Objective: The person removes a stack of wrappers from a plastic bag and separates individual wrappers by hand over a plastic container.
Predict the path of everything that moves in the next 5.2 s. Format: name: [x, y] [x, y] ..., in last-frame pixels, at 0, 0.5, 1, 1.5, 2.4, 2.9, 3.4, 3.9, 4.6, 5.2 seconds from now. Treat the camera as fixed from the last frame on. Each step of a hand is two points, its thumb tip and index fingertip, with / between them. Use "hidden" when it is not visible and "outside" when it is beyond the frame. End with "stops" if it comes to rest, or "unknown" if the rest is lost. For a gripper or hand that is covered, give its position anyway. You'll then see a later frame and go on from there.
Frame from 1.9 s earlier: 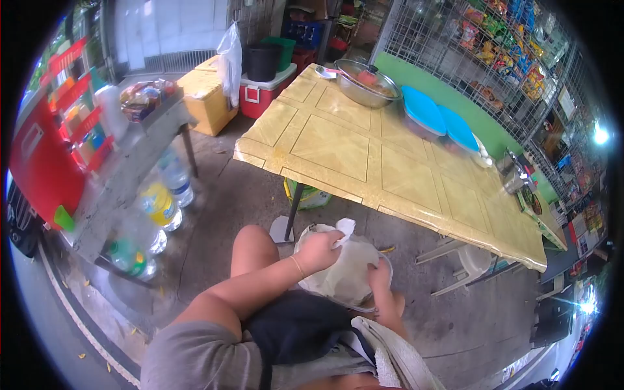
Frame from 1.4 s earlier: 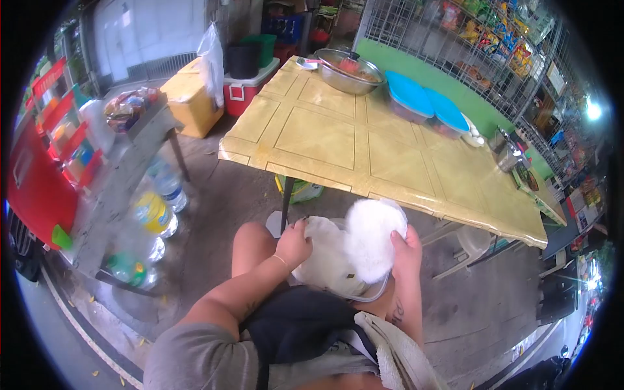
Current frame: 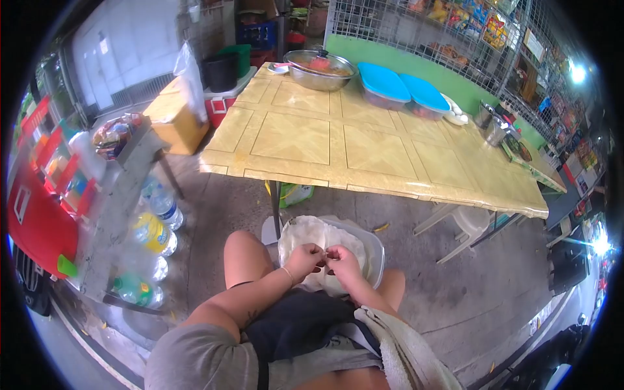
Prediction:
left hand: [325, 256]/[323, 259] [325, 257]/[324, 262] [325, 254]/[323, 254] [305, 233]/[303, 231] [330, 265]/[318, 251] [322, 254]/[322, 252] [322, 246]/[318, 248] [326, 246]/[325, 250] [323, 241]/[325, 240] [328, 244]/[318, 246]
right hand: [324, 258]/[325, 254] [329, 259]/[328, 261] [334, 253]/[333, 253] [356, 252]/[351, 247] [327, 257]/[333, 259] [327, 256]/[330, 255] [328, 248]/[330, 254] [343, 242]/[342, 245] [347, 241]/[344, 241] [335, 243]/[338, 246]

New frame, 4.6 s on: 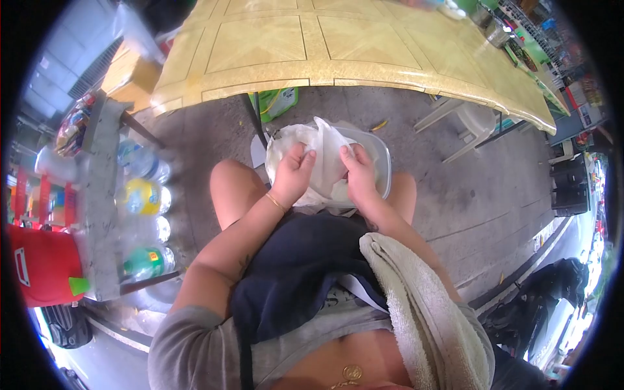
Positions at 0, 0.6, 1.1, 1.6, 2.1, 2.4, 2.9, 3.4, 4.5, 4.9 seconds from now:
thin stack of round white wrappers: [328, 161] [321, 160] [327, 160] [324, 176] [319, 164] [310, 163] [273, 163] [271, 140] [315, 150] [323, 145]
round white wrapper: hidden hidden hidden [337, 172] [342, 165] [340, 165] [371, 171] [324, 193] stops
left hand: [314, 153]/[316, 152] [321, 156]/[309, 160] [324, 170]/[316, 168] [308, 153]/[309, 158] [290, 146]/[292, 157] [270, 146]/[267, 157] [227, 146]/[226, 157] [264, 133]/[261, 142] [278, 141]/[280, 145] [280, 137]/[282, 138]
right hand: [343, 149]/[339, 149] [329, 153]/[333, 156] [333, 152]/[334, 147] [343, 148]/[339, 150] [362, 145]/[360, 147] [370, 147]/[371, 150] [391, 142]/[392, 144] [306, 159]/[305, 151] [356, 150]/[358, 149] [368, 149]/[363, 143]

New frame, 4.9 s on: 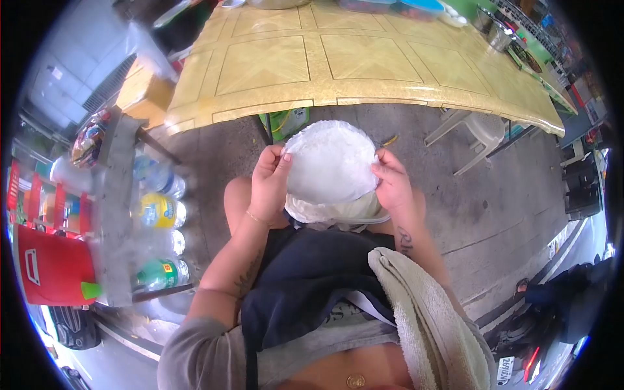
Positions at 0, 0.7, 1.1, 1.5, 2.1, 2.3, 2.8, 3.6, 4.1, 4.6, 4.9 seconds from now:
thin stack of round white wrappers: [331, 162] [319, 170] [327, 171] [322, 177] [327, 163] [335, 166] [332, 164] [326, 161] [330, 164] [334, 168] [337, 173]
left hand: [289, 155]/[292, 156] [301, 140]/[304, 139] [314, 146]/[305, 143] [323, 157]/[328, 163] [324, 165]/[329, 163] [329, 171]/[332, 166] [331, 176]/[328, 170] [323, 180]/[321, 171] [333, 182]/[333, 175] [331, 187]/[333, 184] [329, 193]/[331, 187]
right hand: [375, 164]/[371, 158] [340, 167]/[338, 162] [342, 162]/[341, 158] [332, 176]/[328, 172] [326, 172]/[333, 163] [345, 165]/[341, 164] [340, 174]/[338, 176] [333, 169]/[330, 160] [338, 172]/[338, 159] [343, 177]/[341, 163] [337, 183]/[335, 173]

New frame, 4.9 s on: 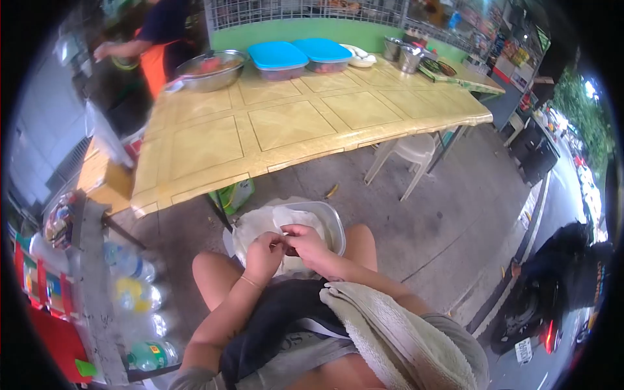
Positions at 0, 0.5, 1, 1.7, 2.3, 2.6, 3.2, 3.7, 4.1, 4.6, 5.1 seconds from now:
thin stack of round white wrappers: [284, 228] [289, 226] [281, 236] [274, 226] [272, 227] [272, 227] [258, 250] [215, 297] [208, 318] [210, 320] [215, 320]
left hand: [280, 246]/[280, 241] [268, 227]/[268, 218] [259, 235]/[258, 229] [283, 236]/[275, 234] [288, 237]/[287, 238] [287, 239]/[286, 240] [251, 253]/[254, 255] [218, 310]/[214, 302] [213, 328]/[211, 326] [218, 332]/[219, 331] [218, 328]/[218, 328]
right hand: [286, 238]/[283, 230] [303, 218]/[294, 213] [305, 228]/[309, 219] [278, 249]/[282, 235] [288, 245]/[289, 239] [289, 245]/[288, 241] [268, 267]/[267, 263] [218, 309]/[211, 301] [221, 329]/[219, 329] [227, 324]/[230, 324] [227, 324]/[230, 325]

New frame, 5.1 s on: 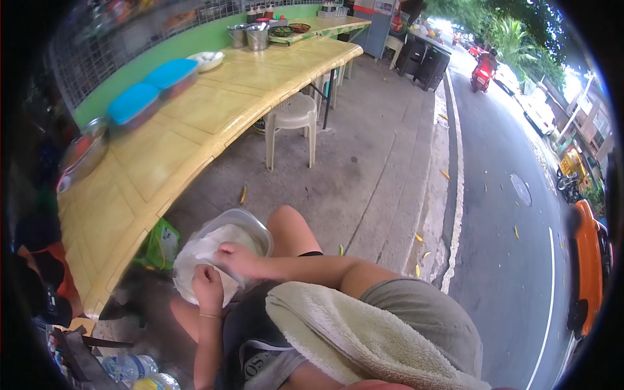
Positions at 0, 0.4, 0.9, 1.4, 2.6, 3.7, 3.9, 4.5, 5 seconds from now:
left hand: [209, 268]/[210, 270] [211, 264]/[210, 269] [208, 266]/[209, 272] [205, 268]/[206, 272] [179, 254]/[179, 255] [197, 262]/[193, 262] [201, 266]/[201, 269] [195, 260]/[192, 259] [202, 256]/[199, 257]
right hand: [214, 257]/[219, 261] [214, 259]/[218, 261] [217, 263]/[219, 262] [212, 257]/[211, 259] [207, 236]/[205, 233] [207, 252]/[207, 253] [210, 253]/[211, 256] [203, 241]/[202, 246] [207, 243]/[208, 248]

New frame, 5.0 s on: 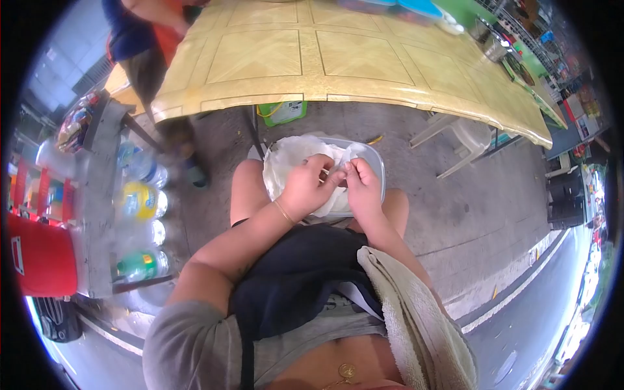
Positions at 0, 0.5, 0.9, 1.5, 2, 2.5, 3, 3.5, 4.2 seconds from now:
thin stack of round white wrappers: [338, 174] [332, 177] [335, 182] [327, 171] [325, 168] [321, 168] [328, 174] [330, 178] [331, 184]
left hand: [336, 173]/[331, 171] [323, 167]/[318, 169] [324, 167]/[319, 167] [329, 170]/[325, 172] [332, 177]/[328, 176] [326, 173]/[322, 174] [330, 169]/[324, 171] [332, 167]/[322, 172] [328, 164]/[322, 175]
right hand: [347, 165]/[342, 169] [348, 168]/[344, 171] [347, 168]/[347, 172] [336, 177]/[340, 178] [333, 175]/[339, 175] [334, 177]/[336, 177] [334, 168]/[337, 168] [339, 165]/[339, 172] [337, 174]/[341, 165]

